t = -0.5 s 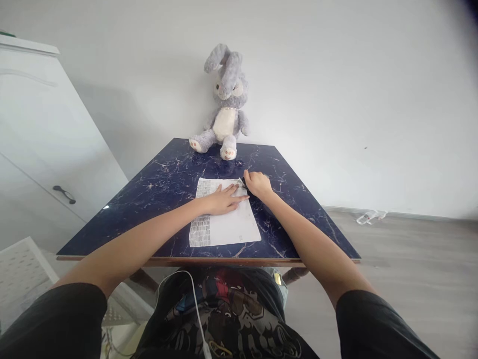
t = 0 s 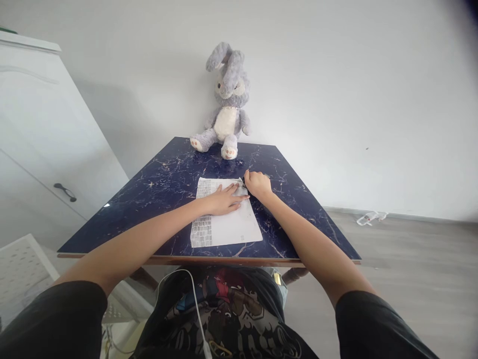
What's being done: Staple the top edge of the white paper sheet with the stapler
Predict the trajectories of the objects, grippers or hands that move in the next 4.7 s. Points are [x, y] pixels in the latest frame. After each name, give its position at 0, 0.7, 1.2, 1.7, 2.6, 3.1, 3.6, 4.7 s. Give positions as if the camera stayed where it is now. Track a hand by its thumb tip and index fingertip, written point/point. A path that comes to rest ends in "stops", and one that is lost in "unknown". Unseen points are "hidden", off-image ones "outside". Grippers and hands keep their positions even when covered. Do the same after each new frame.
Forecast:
white paper sheet: [225, 214] [226, 216] [226, 216] [225, 215] [225, 212] [231, 212] [257, 211] [252, 216]
black and orange stapler: [247, 182] [247, 182] [252, 182] [251, 182] [261, 176] [241, 197] [270, 200] [266, 201]
left hand: [241, 206]/[249, 198] [242, 206]/[250, 198] [242, 206]/[249, 200] [242, 205]/[248, 195] [237, 189]/[240, 183] [214, 176]/[218, 177] [217, 181]/[219, 182] [231, 192]/[236, 186]
right hand: [247, 172]/[248, 182] [246, 173]/[248, 182] [241, 177]/[246, 183] [249, 169]/[251, 179] [256, 176]/[260, 172] [237, 191]/[237, 186] [262, 198]/[267, 193] [245, 180]/[245, 173]

